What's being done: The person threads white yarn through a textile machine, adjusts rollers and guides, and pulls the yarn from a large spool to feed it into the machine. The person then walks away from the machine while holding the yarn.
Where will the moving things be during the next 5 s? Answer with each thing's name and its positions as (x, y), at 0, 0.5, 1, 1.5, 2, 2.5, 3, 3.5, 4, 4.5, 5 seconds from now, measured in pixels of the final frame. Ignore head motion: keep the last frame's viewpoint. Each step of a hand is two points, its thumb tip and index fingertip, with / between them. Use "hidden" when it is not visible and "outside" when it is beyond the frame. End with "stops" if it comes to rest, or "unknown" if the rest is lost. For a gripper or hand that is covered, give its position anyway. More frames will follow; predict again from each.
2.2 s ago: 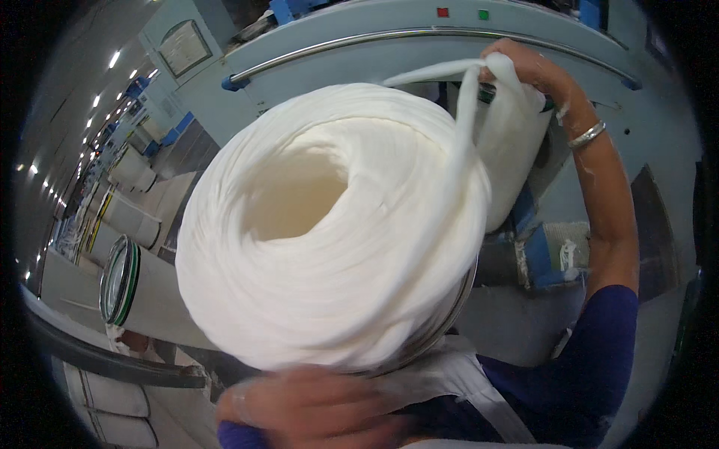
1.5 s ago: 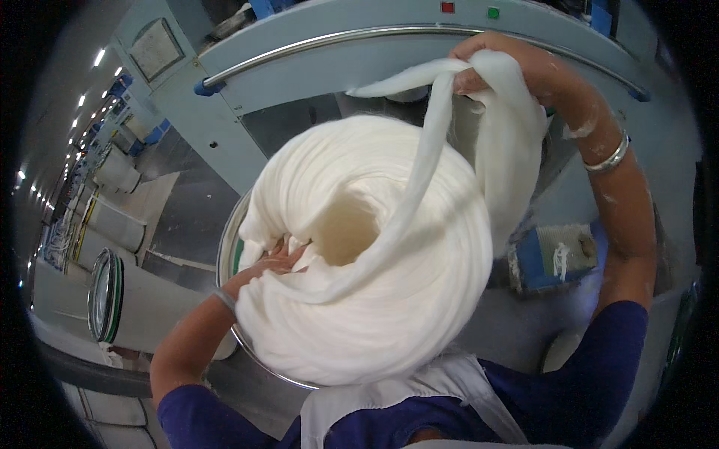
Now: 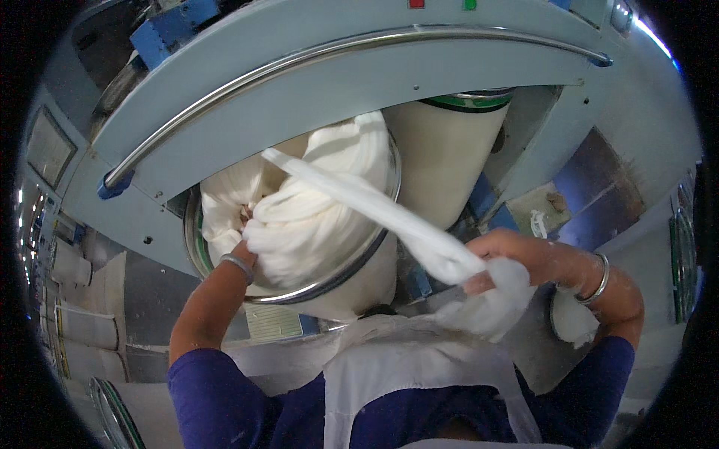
green-rimmed can of coiled white yarn: (309, 224) (298, 245) (298, 246) (296, 242) (324, 217) (329, 199) stops
loose bunch of white yarn: (483, 286) (467, 239) (429, 189) (400, 198) (398, 222) (367, 235) (414, 246) (423, 203) (381, 234) (391, 247) (395, 264)
left hand: (298, 237)/(289, 208) (297, 227)/(289, 209) (222, 232)/(209, 219) (323, 269)/(303, 280) (261, 240)/(249, 224) (283, 202)/(290, 202) (289, 208)/(290, 214) (387, 233)/(390, 218) (376, 219)/(377, 205) (381, 249)/(385, 236) (380, 276)/(387, 259)
right hand: (467, 294)/(461, 283) (479, 248)/(477, 242) (437, 185)/(424, 174) (417, 184)/(395, 174) (392, 188)/(372, 169) (353, 231)/(342, 223) (447, 231)/(442, 229) (449, 162)/(422, 133) (489, 44)/(473, 9) (491, 49)/(484, 9) (403, 159)/(398, 152)

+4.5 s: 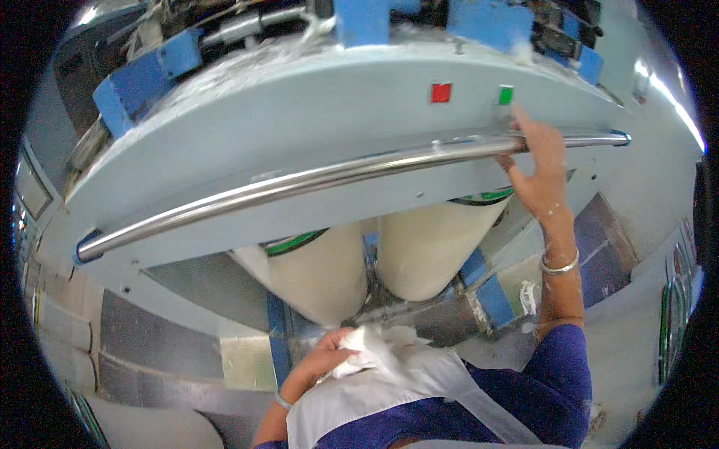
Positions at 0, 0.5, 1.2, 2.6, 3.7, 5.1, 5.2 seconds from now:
loose bunch of white yarn: (368, 351) (370, 366) (391, 343) outside outside outside outside
left hand: (358, 353)/(363, 339) (354, 377)/(364, 359) (369, 372)/(377, 361) outside outside/(366, 443) outside unknown
right hand: (511, 159)/(516, 110) (390, 272)/(385, 262) (356, 321)/(347, 312) (308, 432)/(305, 426) outside outside outside

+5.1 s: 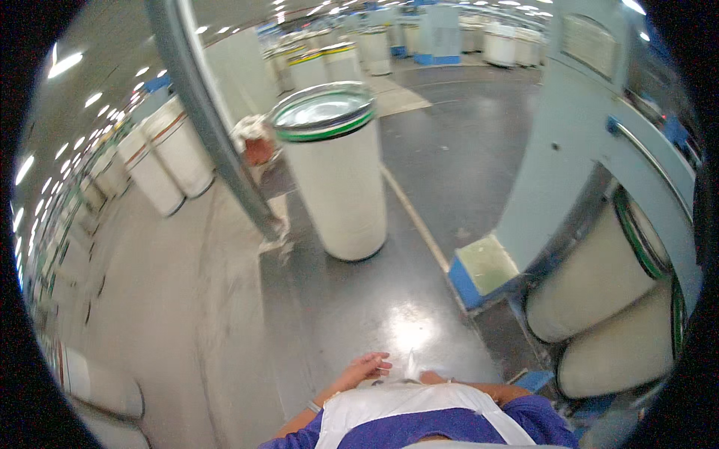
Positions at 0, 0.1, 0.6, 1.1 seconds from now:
loose bunch of white yarn: (409, 368) (385, 361) (254, 305) (192, 280)
left hand: (380, 357)/(387, 357) (330, 352)/(339, 352) (218, 294)/(230, 295) (197, 363)/(200, 368)
right hand: (417, 383)/(425, 383) (390, 377)/(395, 377) (263, 304)/(267, 311) (187, 282)/(192, 286)

